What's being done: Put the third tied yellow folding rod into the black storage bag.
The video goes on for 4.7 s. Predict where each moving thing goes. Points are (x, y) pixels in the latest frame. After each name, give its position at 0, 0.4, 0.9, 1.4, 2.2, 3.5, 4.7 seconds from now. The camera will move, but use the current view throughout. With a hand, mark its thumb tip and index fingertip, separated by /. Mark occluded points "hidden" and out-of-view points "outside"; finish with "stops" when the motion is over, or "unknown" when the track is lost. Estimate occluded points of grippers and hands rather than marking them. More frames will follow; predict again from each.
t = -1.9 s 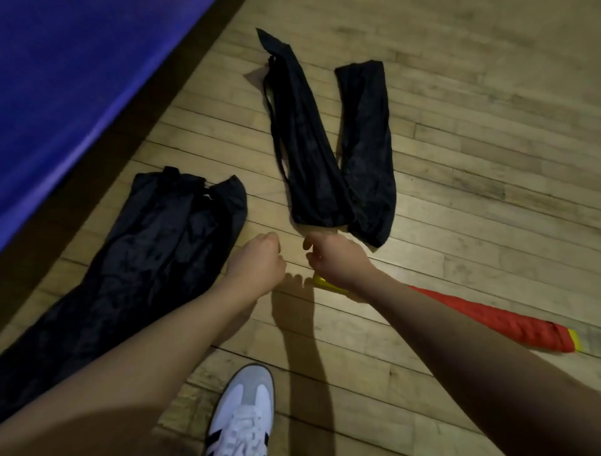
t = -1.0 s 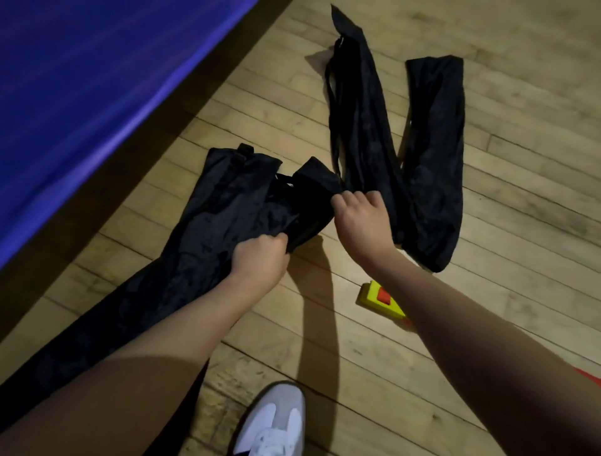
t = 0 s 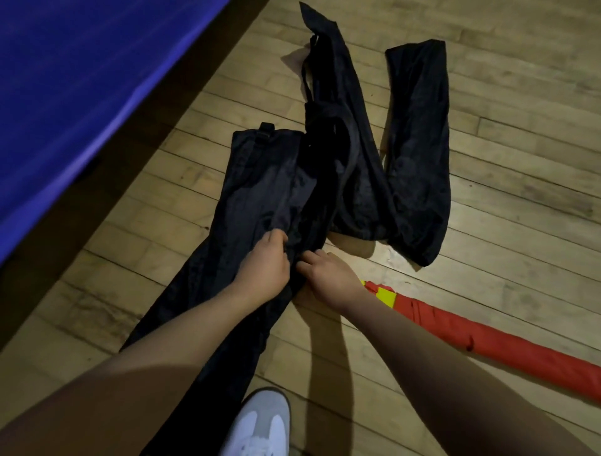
black drawstring storage bag: (315, 193) (309, 207) (325, 198) (337, 184) (379, 197) stops
yellow folding rod fully wrapped in red strap: (493, 345) (493, 345) (493, 345) (493, 345) (493, 345) (527, 370) (509, 379)
left hand: (286, 249)/(285, 235) (261, 270)/(262, 240) (291, 266)/(294, 257) (314, 260)/(312, 256) (395, 245)/(392, 249) (370, 244)/(382, 217) (398, 271)/(401, 261)
right hand: (309, 282)/(307, 283) (333, 251)/(324, 244) (369, 258)/(353, 235) (370, 253)/(359, 240) (449, 260)/(424, 245) (408, 349)/(405, 302) (396, 299)/(412, 275)

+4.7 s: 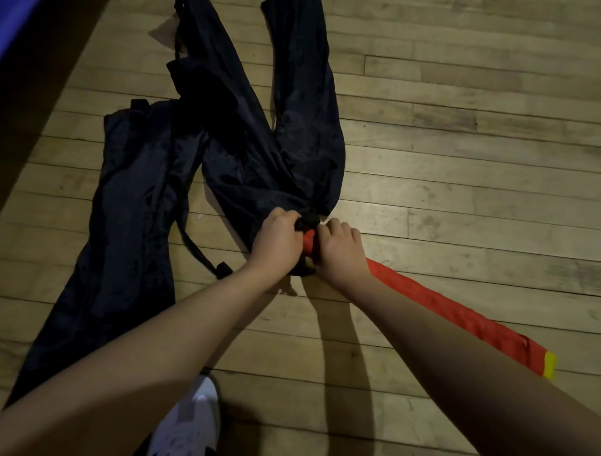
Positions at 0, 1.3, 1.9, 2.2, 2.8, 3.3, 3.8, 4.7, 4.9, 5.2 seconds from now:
black drawstring storage bag: (246, 160) (255, 156) (251, 156) (241, 148) (247, 157) (261, 168) (239, 154) (260, 142) (261, 133) (276, 103)
yellow folding rod fully wrapped in red strap: (413, 296) (338, 282) (324, 270) (309, 281) (317, 300) (320, 281) (292, 285) (274, 269) hidden hidden
left hand: (295, 225)/(300, 215) (300, 244)/(312, 225) (308, 233)/(304, 236) (270, 240)/(276, 240) (287, 257)/(300, 249) (306, 242)/(305, 256) (302, 302)/(278, 257) (264, 277)/(256, 233) (258, 252)/(266, 220) (261, 219)/(271, 204)
right hand: (306, 253)/(319, 226) (319, 280)/(339, 250) (308, 280)/(327, 268) (286, 240)/(310, 227) (317, 262)/(327, 253) (306, 288)/(326, 281) (285, 243)/(303, 215) (298, 227)/(289, 225) (281, 228)/(280, 212) (305, 207)/(310, 192)

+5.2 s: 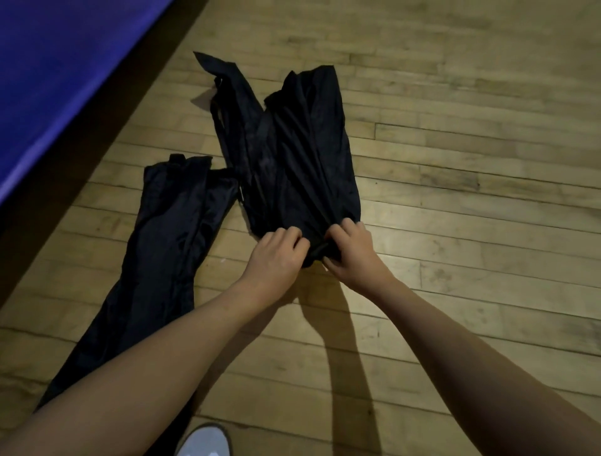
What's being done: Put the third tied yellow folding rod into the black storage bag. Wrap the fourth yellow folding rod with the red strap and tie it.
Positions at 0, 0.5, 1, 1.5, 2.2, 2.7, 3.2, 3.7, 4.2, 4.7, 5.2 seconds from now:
black drawstring storage bag: (305, 169) (318, 157) stops
yellow folding rod with red strap: hidden hidden hidden hidden outside outside outside outside outside (531, 321) (420, 285)
long red strap: hidden hidden hidden hidden outside outside outside outside outside outside (509, 277)
left hand: (282, 267)/(293, 253) (301, 220)/(314, 204) (309, 207)/(313, 197) (415, 243)/(407, 244) outside outside outside (594, 348)/outside (545, 338)/(591, 334) (497, 261)/(474, 231) (413, 254)/(380, 235)
right hand: (324, 257)/(329, 243) (349, 218)/(339, 200) (349, 218)/(343, 215) (464, 277)/(445, 269) outside outside outside (588, 386)/outside (553, 367)/(587, 373) (469, 305)/(504, 304) (387, 295)/(413, 291)

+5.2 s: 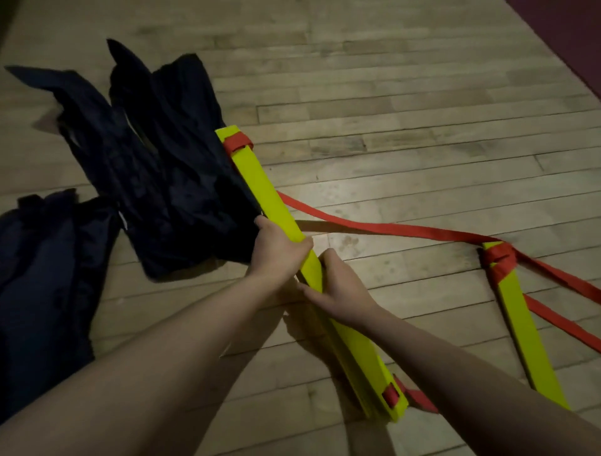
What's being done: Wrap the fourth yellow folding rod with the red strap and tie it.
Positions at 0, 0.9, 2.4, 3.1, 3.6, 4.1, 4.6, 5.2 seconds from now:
yellow folding rod with red strap: (310, 268) (314, 273) (222, 331) (245, 325) (220, 323) (221, 325) (233, 317) (174, 331)
long red strap: (394, 229) (390, 246) (360, 306) (365, 316) (362, 319) (377, 348) (383, 328) (401, 313)
left hand: (309, 235)/(274, 225) (313, 239)/(283, 230) (224, 269)/(218, 264) (254, 263)/(205, 257) (213, 261)/(180, 264) (209, 250)/(197, 254) (256, 313)/(255, 251) (243, 324)/(247, 314)
right hand: (295, 282)/(319, 270) (346, 249)/(344, 246) (229, 335)/(237, 306) (243, 339)/(261, 311) (289, 319)/(273, 319) (240, 381)/(255, 344) (273, 335)/(281, 314) (285, 339)/(283, 308)

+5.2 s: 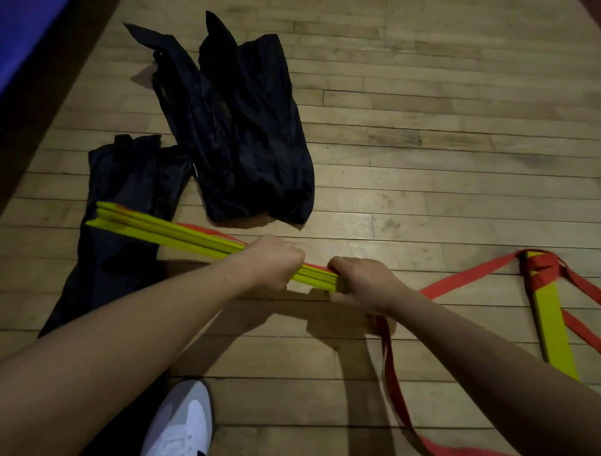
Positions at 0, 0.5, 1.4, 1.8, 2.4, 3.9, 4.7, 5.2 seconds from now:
yellow folding rod with red strap: (239, 252) (216, 266) (195, 283) (195, 289) (193, 279) (239, 282) (296, 229) (298, 236)
long red strap: (434, 290) (403, 246) (401, 256) (415, 261) (410, 258) (372, 295) (388, 299) (409, 272)
left hand: (288, 269)/(293, 262) (235, 284)/(252, 268) (302, 273)/(311, 247) (295, 266)/(300, 236) (313, 267)/(299, 233) (317, 229)/(290, 233) (313, 231)/(286, 218) (306, 244)/(292, 220)
right hand: (323, 289)/(325, 264) (342, 295)/(343, 255) (329, 290)/(334, 259) (321, 248)/(337, 233) (337, 235)/(332, 249) (318, 242)/(313, 241) (316, 231)/(323, 248) (327, 235)/(324, 249)

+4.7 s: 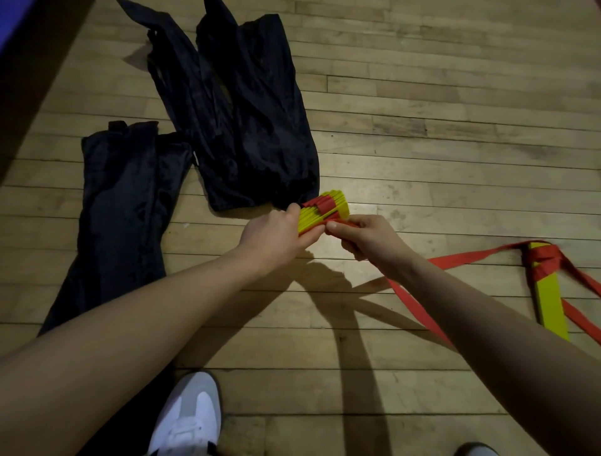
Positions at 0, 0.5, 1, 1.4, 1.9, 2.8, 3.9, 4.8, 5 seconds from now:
yellow folding rod with red strap: (305, 221) (307, 228) (240, 264) (245, 296) (228, 322) (225, 330) (323, 215) (303, 220) (309, 232)
long red strap: (399, 291) (420, 264) (425, 264) (428, 267) (383, 311) (378, 315) (423, 273) (418, 264) (425, 276)
left hand: (323, 223)/(294, 209) (315, 236)/(301, 212) (311, 241)/(297, 211) (313, 240)/(291, 215) (318, 251)/(296, 219) (307, 250)/(289, 209) (307, 233)/(310, 186) (293, 235)/(287, 197) (304, 248)/(294, 209)
right hand: (327, 223)/(332, 240) (336, 227)/(334, 241) (330, 214)/(324, 232) (331, 216)/(325, 234) (335, 238)/(329, 248) (330, 239)/(324, 251) (335, 221)/(327, 237) (323, 227)/(325, 241) (332, 237)/(332, 247)

